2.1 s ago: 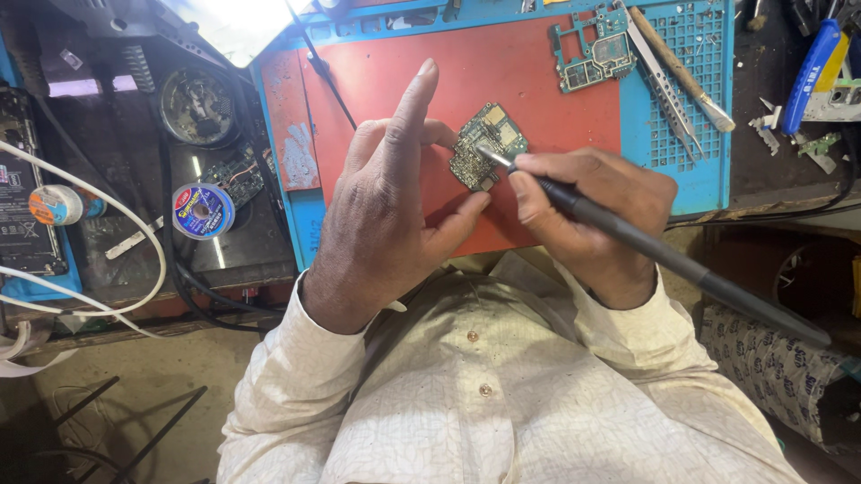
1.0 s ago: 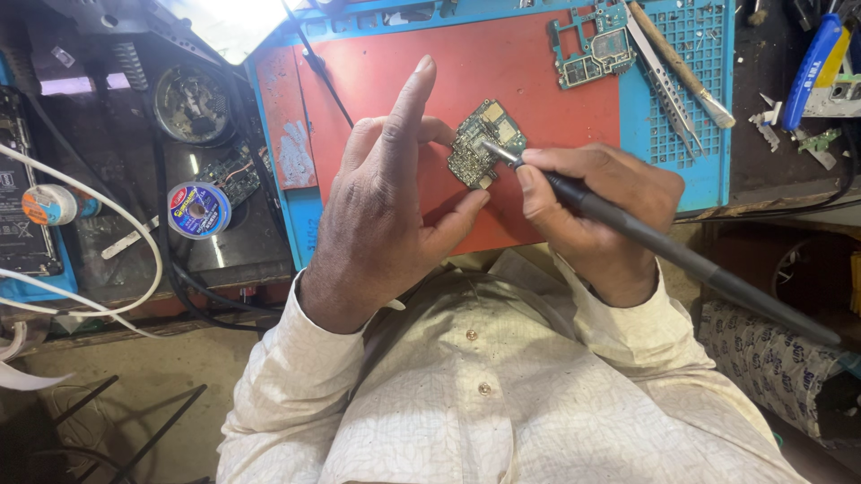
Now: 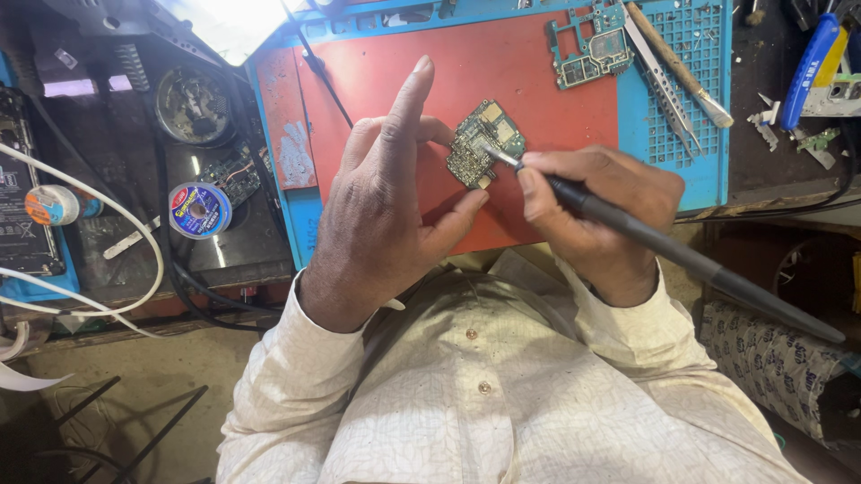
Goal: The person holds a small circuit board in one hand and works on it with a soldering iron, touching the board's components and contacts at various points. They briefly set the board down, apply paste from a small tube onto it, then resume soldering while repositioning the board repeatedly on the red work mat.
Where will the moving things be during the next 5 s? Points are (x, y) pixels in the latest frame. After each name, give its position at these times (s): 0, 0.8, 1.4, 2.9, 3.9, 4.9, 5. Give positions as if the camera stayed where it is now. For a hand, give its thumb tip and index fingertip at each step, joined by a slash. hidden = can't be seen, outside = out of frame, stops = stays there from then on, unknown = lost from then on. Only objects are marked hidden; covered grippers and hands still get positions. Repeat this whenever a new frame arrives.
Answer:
small green circuit board: (484, 142) (484, 144) (486, 143) (502, 133) stops
black soldering iron: (630, 226) (630, 233) (620, 240) (665, 179) (659, 190) (664, 203) (658, 205)
left hand: (479, 198)/(417, 60) (481, 197)/(419, 57) (475, 198)/(418, 61) (477, 196)/(452, 130) (480, 198)/(475, 151) stops
right hand: (528, 167)/(534, 153) (527, 175)/(537, 163) (519, 189)/(529, 174) (569, 148)/(574, 138) (566, 151)/(568, 140) (553, 158)/(560, 143) (550, 163)/(553, 148)

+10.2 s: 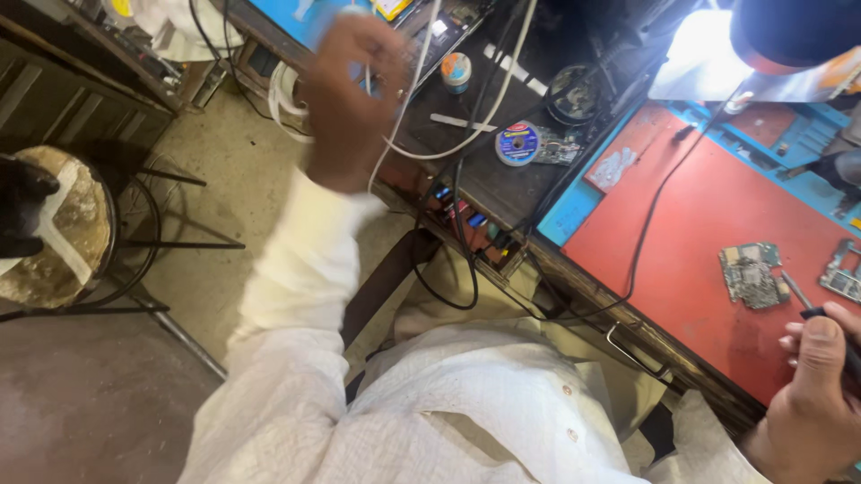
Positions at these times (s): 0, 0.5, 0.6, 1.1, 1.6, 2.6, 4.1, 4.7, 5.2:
black soldering iron: (845, 347) (844, 394) (844, 396) (825, 433) (757, 466) (735, 458) (707, 458) stops
paste syringe tube with blue label: hidden hidden hidden (480, 177) (685, 326) (753, 348) (696, 338) stops
right hand: (820, 327)/(826, 313) (788, 322)/(801, 307) (794, 323)/(802, 307) (785, 363)/(792, 345) (666, 396)/(777, 425) (653, 396)/(762, 411) (637, 411)/(708, 399) (635, 404)/(711, 395) (635, 404)/(711, 395)

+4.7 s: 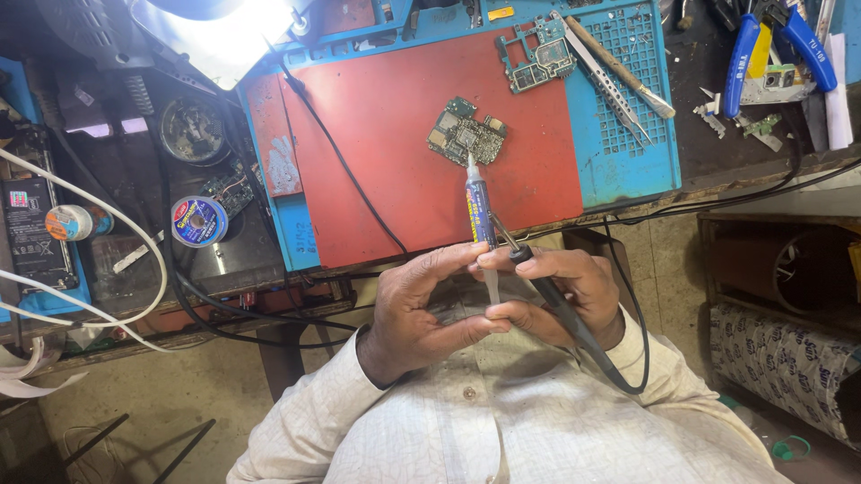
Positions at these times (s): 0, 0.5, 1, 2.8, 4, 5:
black soldering iron: (560, 307) (561, 307) (566, 310) (667, 169) (620, 187) (585, 206)
right hand: (495, 313)/(524, 262) (495, 313)/(524, 262) (502, 321)/(528, 266) (608, 140)/(606, 134) (523, 151)/(531, 137) (506, 166)/(508, 145)

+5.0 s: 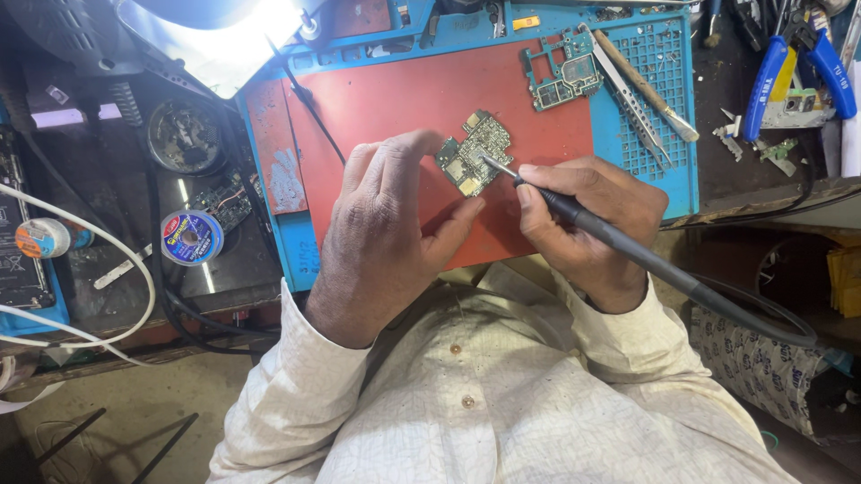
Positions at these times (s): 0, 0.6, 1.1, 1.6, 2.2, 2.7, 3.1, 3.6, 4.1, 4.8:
black soldering iron: (608, 235) (604, 236) (622, 213) (627, 220) (631, 215) (630, 220) (620, 229) (620, 229) (622, 224) (629, 197)
left hand: (476, 206)/(433, 130) (471, 209)/(432, 184) (470, 208)/(435, 189) (471, 210)/(441, 189) (473, 211)/(438, 191) (474, 213)/(438, 191) (473, 210)/(439, 190) (474, 212)/(454, 176) (472, 213)/(460, 180) (483, 198)/(446, 147)
right hand: (525, 187)/(529, 167) (522, 190)/(525, 167) (529, 191)/(551, 163) (538, 177)/(548, 162) (535, 175)/(544, 163) (532, 179)/(542, 164) (529, 183)/(536, 170) (529, 187)/(536, 172) (531, 186)/(538, 170) (531, 180)/(549, 150)

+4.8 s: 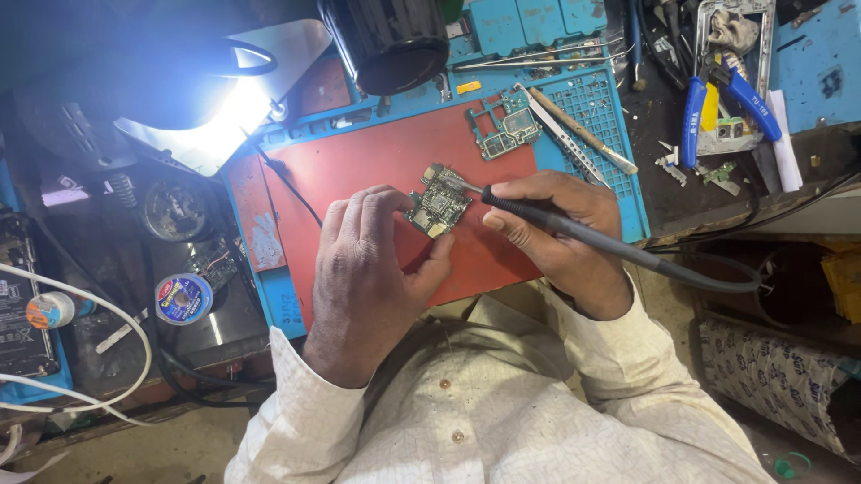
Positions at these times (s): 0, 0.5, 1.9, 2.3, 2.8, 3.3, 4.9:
black soldering iron: (576, 230) (567, 248) (578, 240) (578, 237) (579, 237) (584, 229) (580, 221)
left hand: (445, 241)/(405, 200) (434, 244)/(414, 188) (416, 241)/(391, 148) (419, 241)/(380, 146) (417, 241)/(387, 139) (416, 239)/(385, 140) (419, 243)/(385, 151)
right hand: (488, 222)/(500, 193) (497, 213)/(506, 182) (500, 227)/(495, 213) (498, 225)/(497, 214) (494, 228)/(490, 208) (496, 223)/(497, 201) (492, 220)/(497, 204)

